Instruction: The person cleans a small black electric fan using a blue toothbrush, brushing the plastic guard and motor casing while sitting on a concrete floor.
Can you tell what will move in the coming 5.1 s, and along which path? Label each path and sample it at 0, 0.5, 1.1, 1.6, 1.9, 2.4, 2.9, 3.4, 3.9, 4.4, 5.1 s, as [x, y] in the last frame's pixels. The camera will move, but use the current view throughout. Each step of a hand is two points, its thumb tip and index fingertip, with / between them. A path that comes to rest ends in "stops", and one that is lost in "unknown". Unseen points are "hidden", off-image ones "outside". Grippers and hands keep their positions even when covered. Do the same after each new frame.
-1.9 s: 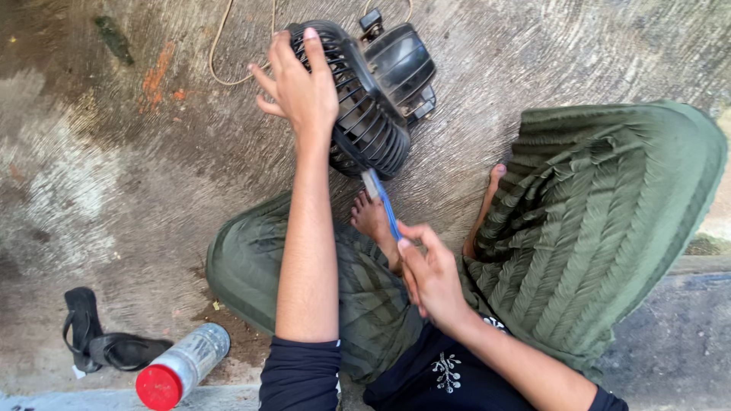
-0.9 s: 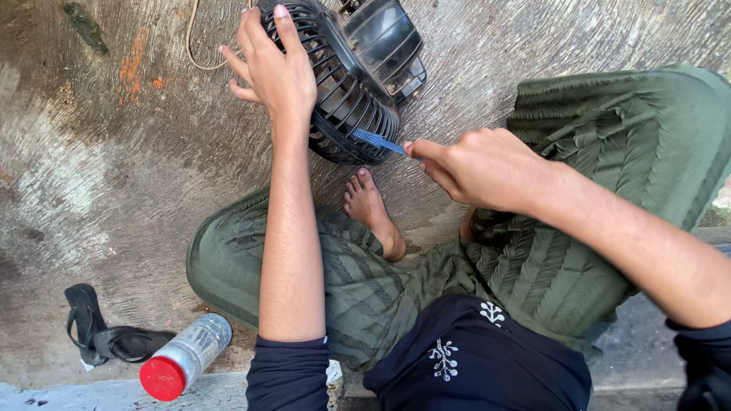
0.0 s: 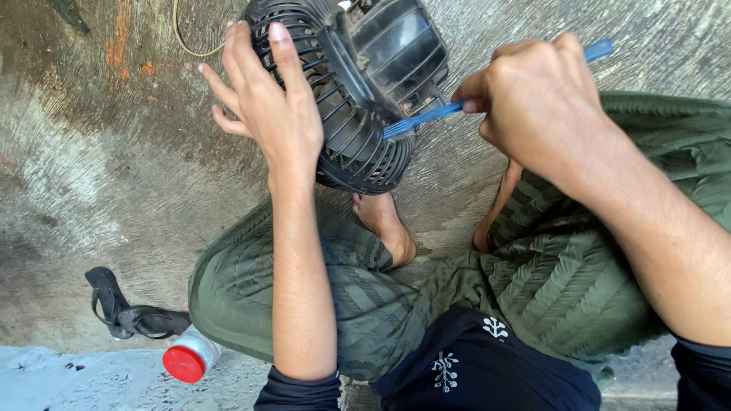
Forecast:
blue toothbrush: [468, 104] [461, 160] [439, 161] [421, 171] [426, 152] [420, 189] [396, 200] [401, 208] [396, 207] [401, 199] [395, 229]
right hand: [496, 115]/[475, 102] [469, 167]/[489, 164] [473, 189]/[462, 160] [443, 209]/[443, 184] [454, 191]/[451, 163] [432, 209]/[436, 193] [385, 217]/[401, 216] [387, 217]/[401, 220] [382, 220]/[378, 209] [382, 218]/[386, 222] [380, 236]/[382, 242]

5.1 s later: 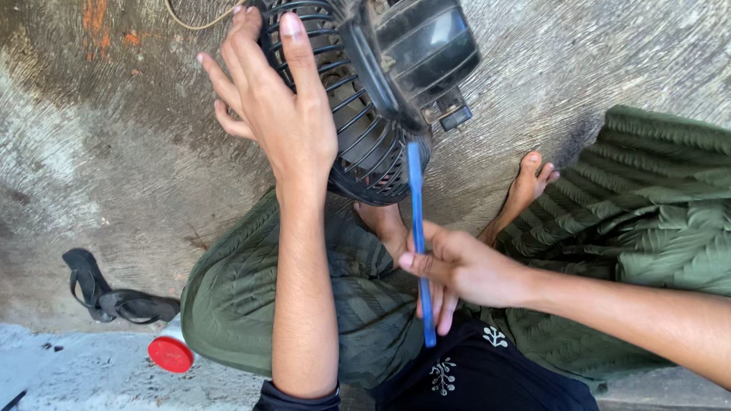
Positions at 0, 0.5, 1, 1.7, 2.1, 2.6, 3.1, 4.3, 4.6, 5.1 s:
blue toothbrush: [419, 240] [417, 249] [424, 222] [470, 176] [463, 174] [472, 176] [479, 180] [511, 137] stops
right hand: [404, 248]/[404, 251] [403, 251]/[401, 254] [410, 229]/[409, 230] [501, 207]/[483, 163] [486, 211]/[482, 170] [500, 201]/[479, 166] [497, 213]/[498, 188] [502, 130]/[485, 132] [504, 135]/[486, 145] [500, 142]/[481, 136]

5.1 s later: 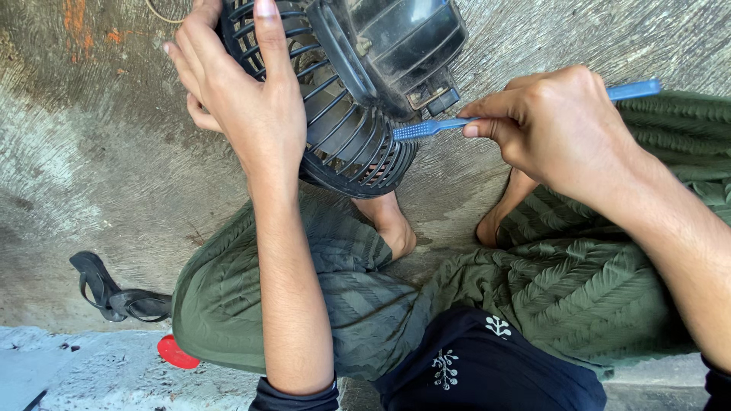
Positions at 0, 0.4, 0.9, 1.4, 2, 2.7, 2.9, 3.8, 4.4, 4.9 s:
blue toothbrush: [503, 115] [510, 117] [474, 138] [485, 140] [486, 139] [481, 129] [469, 152] [502, 115] [503, 123] [468, 68]
left hand: [270, 23]/[221, 1] [273, 19]/[223, 0] [268, 21]/[221, 3] [269, 21]/[225, 6] [272, 23]/[228, 5] [262, 15]/outside [263, 20]/[219, 1] [253, 12]/[210, 2] [244, 4]/outside [236, 18]/[222, 0]
right hand: [490, 117]/[470, 111] [485, 129]/[483, 113] [486, 148]/[479, 145] [492, 145]/[486, 143] [496, 141]/[483, 137] [480, 133]/[490, 149] [461, 159]/[471, 172] [491, 132]/[477, 115] [485, 137]/[472, 124] [475, 88]/[480, 98]

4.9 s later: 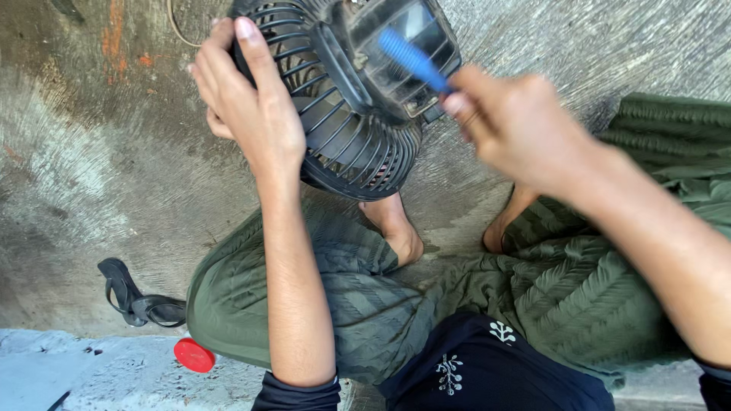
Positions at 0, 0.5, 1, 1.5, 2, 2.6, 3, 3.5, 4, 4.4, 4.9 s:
small black electric fan: [345, 89] [342, 115] [313, 112] [310, 92] [336, 98] [338, 85] [328, 90] [331, 66] [344, 54] [365, 36] [359, 29]
blue toothbrush: [445, 88] [365, 154] [362, 168] [368, 173] [461, 173] [465, 111] [439, 122] [435, 105] [455, 102] [461, 81] [454, 91]
left hand: [247, 41]/[233, 27] [255, 62]/[247, 51] [237, 53]/[235, 39] [215, 34]/[213, 27] [236, 34]/[223, 26] [238, 88]/[212, 77] [225, 110]/[202, 94] [240, 101]/[210, 123] [248, 95]/[229, 111] [246, 40]/[237, 61] [235, 2]/[220, 11]
right hand: [452, 105]/[457, 114] [389, 176]/[365, 144] [344, 152]/[336, 119] [362, 178]/[355, 140] [462, 167]/[452, 154] [451, 75]/[453, 80] [424, 79]/[426, 88] [423, 69]/[422, 84] [447, 47]/[431, 82] outside/[436, 53] [446, 46]/[450, 42]

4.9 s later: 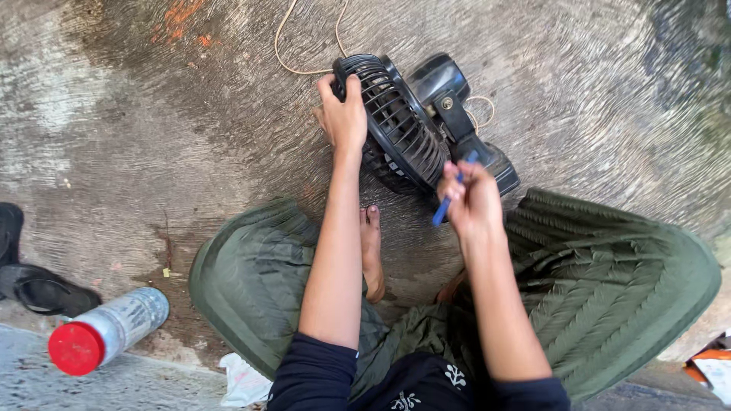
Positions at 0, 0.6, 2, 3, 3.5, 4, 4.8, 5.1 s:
small black electric fan: [413, 128] [429, 134] [432, 42] [424, 46] [426, 51] [429, 57] [438, 127] [448, 142]
blue toothbrush: [455, 190] [462, 235] [495, 172] [502, 126] [515, 137] [527, 136] [531, 98] [499, 97]
left hand: [354, 73]/[331, 71] [380, 78]/[327, 88] [416, 116]/[395, 69] outside unknown
right hand: [462, 162]/[462, 161] [455, 237]/[459, 216] [501, 190]/[497, 164] [516, 149]/[514, 136] [538, 149]/[528, 152] [549, 150]/[540, 156] [544, 125]/[554, 109] [506, 116]/[516, 109]

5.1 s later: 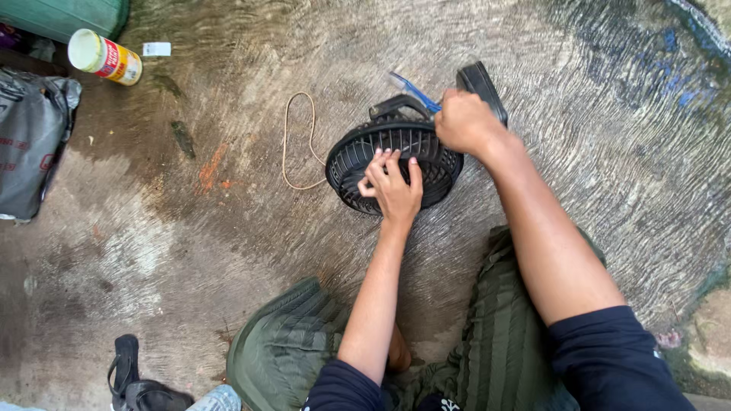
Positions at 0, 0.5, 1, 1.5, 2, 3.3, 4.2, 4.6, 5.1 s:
small black electric fan: [409, 151] [409, 183] [409, 206] [409, 202] [404, 197] [393, 191] [395, 196] [412, 188] [409, 186]
blue toothbrush: [432, 105] [396, 153] [401, 174] [406, 140] [432, 139] [445, 162] [485, 206] [514, 198] [503, 224]
left hand: [410, 162]/[395, 153] [404, 197]/[388, 190] [384, 221]/[378, 239] [394, 208]/[356, 154] [380, 210]/[391, 166] [391, 186]/[358, 139] [400, 174]/[329, 165] [402, 173]/[334, 168] [383, 200]/[334, 183]
right hand: [442, 116]/[451, 109] [404, 159]/[416, 157] [408, 180]/[415, 176] [415, 145]/[421, 145] [440, 144]/[451, 144] [451, 169]/[462, 160] [446, 224]/[487, 221] [466, 220]/[504, 220] [455, 237]/[487, 242]

